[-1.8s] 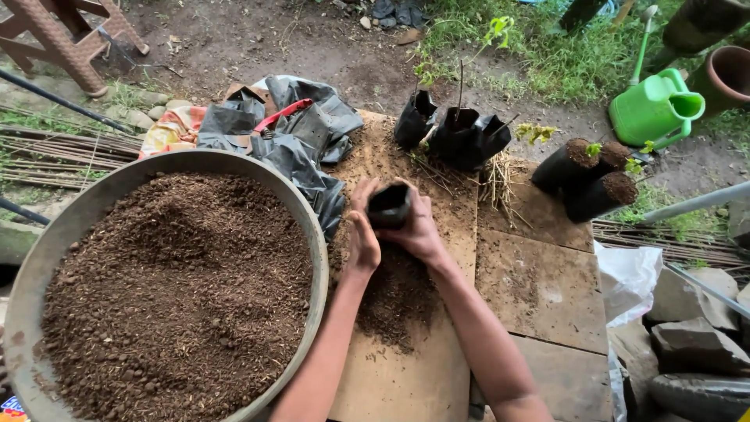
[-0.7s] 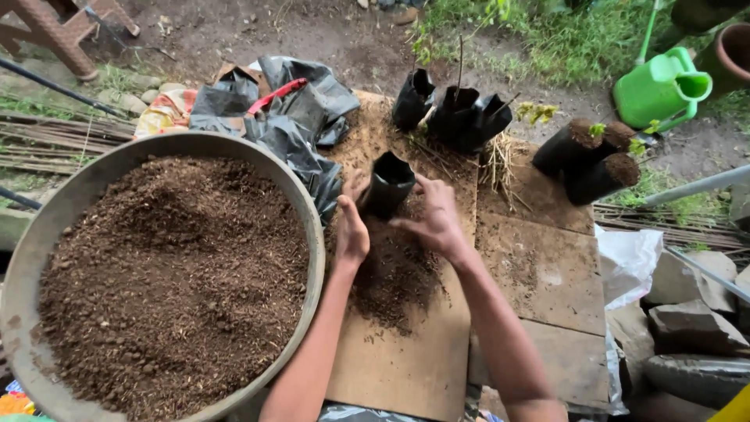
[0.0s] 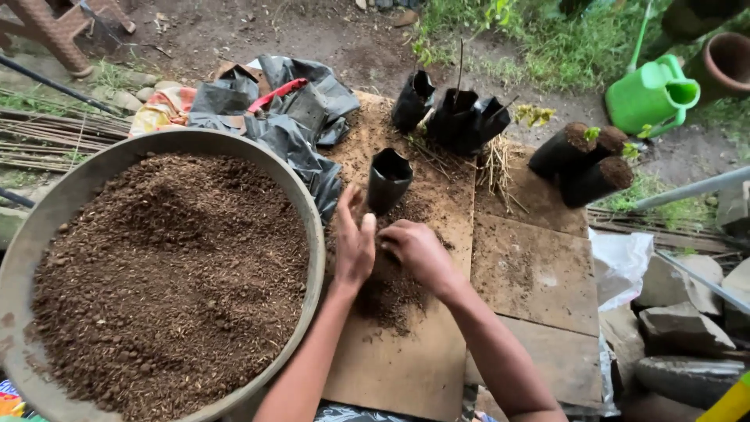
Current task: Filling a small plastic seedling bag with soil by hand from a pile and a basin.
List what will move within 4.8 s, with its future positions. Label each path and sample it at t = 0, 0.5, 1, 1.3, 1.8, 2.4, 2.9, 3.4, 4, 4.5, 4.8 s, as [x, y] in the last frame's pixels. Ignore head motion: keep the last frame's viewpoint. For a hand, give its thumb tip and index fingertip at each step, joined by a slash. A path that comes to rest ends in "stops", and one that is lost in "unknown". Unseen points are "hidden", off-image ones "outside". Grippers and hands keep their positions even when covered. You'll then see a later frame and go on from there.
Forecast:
small black plastic seedling bag: [388, 179] [392, 184] [391, 190] [372, 180] [394, 188] [394, 186] [391, 193] [394, 188] stops
left hand: [373, 213]/[355, 185] [404, 210]/[382, 158] [401, 216]/[387, 171] [394, 201]/[366, 168] [411, 213]/[393, 176] [402, 216]/[387, 170] [400, 214]/[389, 167] [397, 217]/[383, 165] [398, 217]/[384, 166] [368, 196]/[382, 161] [359, 186]/[383, 164]
right hand: [383, 246]/[381, 240] [403, 179]/[398, 166] [432, 193]/[431, 181] [400, 243]/[390, 229] [419, 254]/[425, 223] [402, 246]/[395, 237] [405, 183]/[397, 167] [396, 285]/[390, 261] [401, 183]/[394, 166] [348, 314]/[350, 283] [396, 265]/[395, 254]

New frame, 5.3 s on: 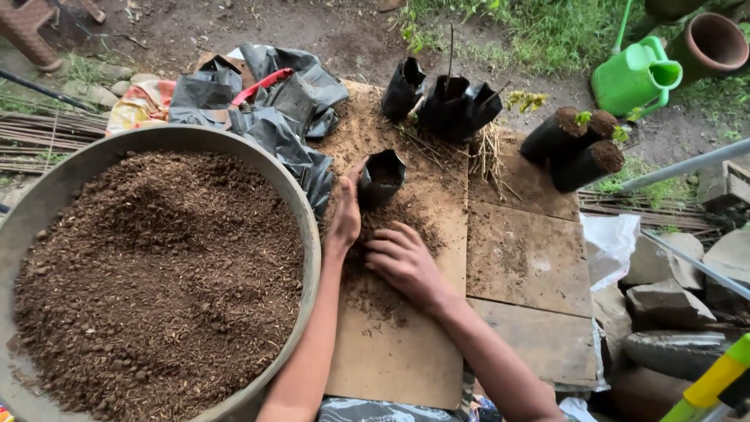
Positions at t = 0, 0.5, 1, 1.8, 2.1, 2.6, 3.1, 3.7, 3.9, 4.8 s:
left hand: [338, 176]/[371, 153] [344, 178]/[370, 150] [348, 180]/[373, 152] [346, 187]/[381, 153] [410, 211]/[376, 156] [400, 199]/[375, 151] [398, 210]/[376, 155] [326, 172]/[366, 153] [328, 174]/[365, 150] [345, 174]/[375, 149]
right hand: [365, 266]/[369, 261] [365, 285]/[366, 245] [391, 269]/[405, 217] [388, 182]/[386, 171] [408, 175]/[399, 157] [408, 260]/[394, 246] [390, 174]/[383, 160] [363, 273]/[360, 244] [386, 257]/[384, 247] [391, 270]/[395, 229]

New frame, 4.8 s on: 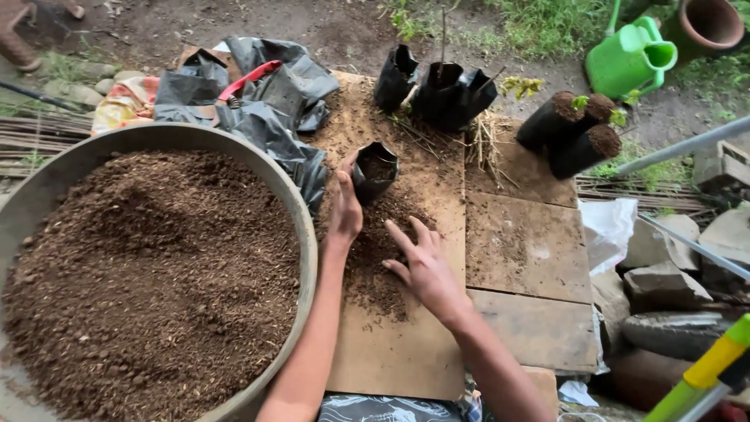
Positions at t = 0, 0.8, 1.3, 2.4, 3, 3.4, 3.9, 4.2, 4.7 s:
left hand: [336, 169]/[366, 142] [334, 173]/[367, 142] [397, 200]/[373, 152] [331, 178]/[370, 153] [326, 183]/[366, 150] [342, 183]/[364, 151] [342, 179]/[355, 143] [389, 202]/[358, 146] [394, 198]/[364, 151]
right hand: [387, 265]/[388, 223] [372, 166]/[363, 143] [373, 262]/[375, 224] [382, 199]/[400, 137] [356, 208]/[368, 165] [355, 199]/[371, 156] [387, 207]/[396, 156] [380, 256]/[380, 220] [385, 238]/[379, 219]

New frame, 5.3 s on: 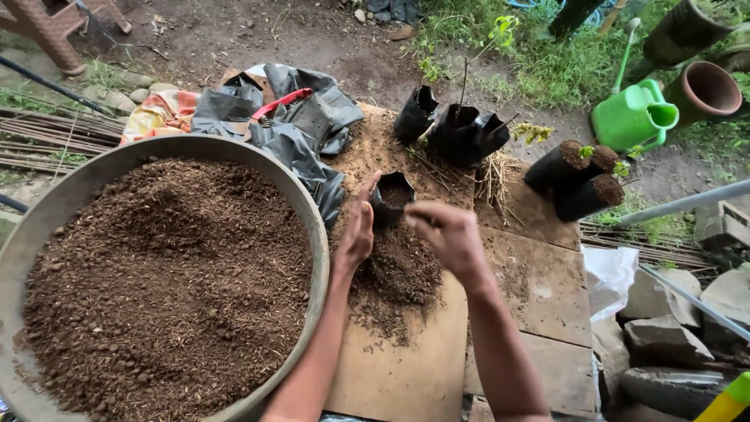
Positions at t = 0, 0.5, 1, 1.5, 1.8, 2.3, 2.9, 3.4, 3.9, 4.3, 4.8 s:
left hand: [363, 202]/[382, 172] [336, 199]/[373, 168] [348, 196]/[382, 175] [349, 196]/[385, 174] [331, 195]/[377, 170] [340, 194]/[379, 173] [362, 191]/[397, 166] [411, 223]/[392, 172] [423, 229]/[398, 176] [425, 228]/[393, 173] [419, 223]/[390, 178]
right hand: [409, 222]/[403, 211] [417, 222]/[407, 212] [383, 282]/[387, 259] [401, 225]/[398, 215] [402, 188]/[397, 174] [385, 278]/[379, 271] [408, 190]/[401, 180] [431, 216]/[431, 175] [388, 221]/[398, 182] [382, 222]/[395, 177] [394, 278]/[388, 274]

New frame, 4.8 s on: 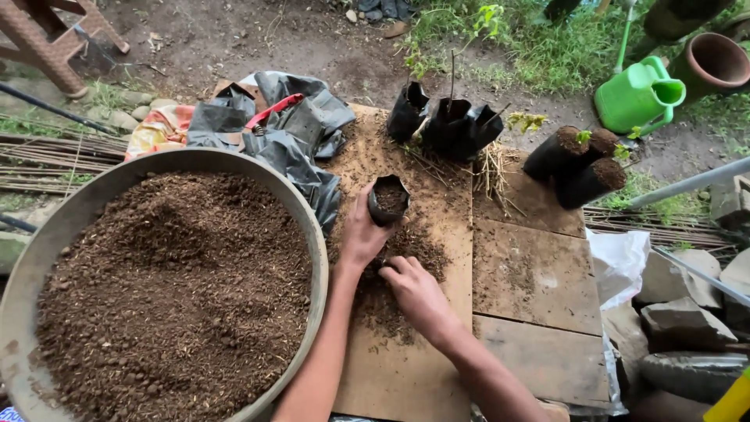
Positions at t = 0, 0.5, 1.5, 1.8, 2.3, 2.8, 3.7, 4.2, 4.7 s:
left hand: [412, 223]/[380, 180] [408, 227]/[382, 183] [407, 226]/[380, 187] [407, 232]/[382, 183] [403, 233]/[381, 185] [317, 199]/[355, 176] [342, 203]/[377, 176] [338, 205]/[371, 182] [356, 211]/[383, 171]
right hand: [390, 280]/[384, 276] [395, 194]/[384, 187] [408, 248]/[399, 242] [397, 186]/[388, 178] [389, 218]/[386, 192] [356, 293]/[355, 265] [388, 293]/[386, 260] [391, 252]/[382, 249] [392, 199]/[384, 185]

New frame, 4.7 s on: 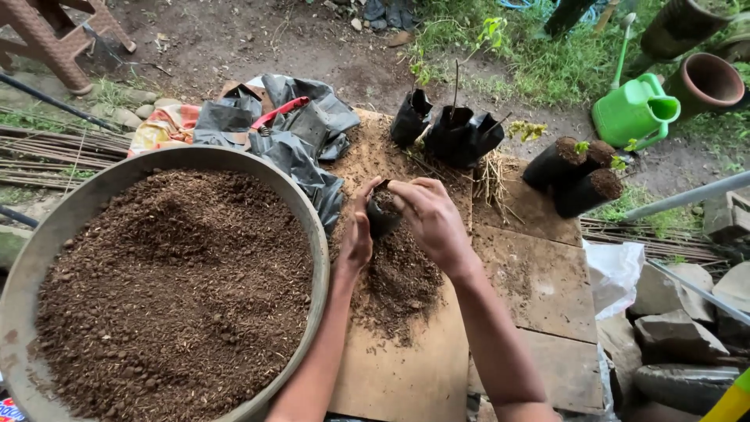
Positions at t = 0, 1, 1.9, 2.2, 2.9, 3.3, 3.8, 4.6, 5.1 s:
left hand: [362, 213]/[388, 175] [407, 226]/[384, 180] [352, 199]/[382, 179] [350, 202]/[384, 180] [357, 213]/[388, 188] [367, 199]/[386, 178] [346, 206]/[384, 188] [355, 207]/[392, 183] [347, 202]/[391, 183]
right hand: [397, 202]/[389, 188] [404, 289]/[384, 275] [388, 238]/[412, 174] [367, 236]/[389, 198] [352, 240]/[379, 195] [389, 286]/[391, 249] [403, 245]/[397, 239] [401, 230]/[409, 198] [392, 286]/[388, 283]

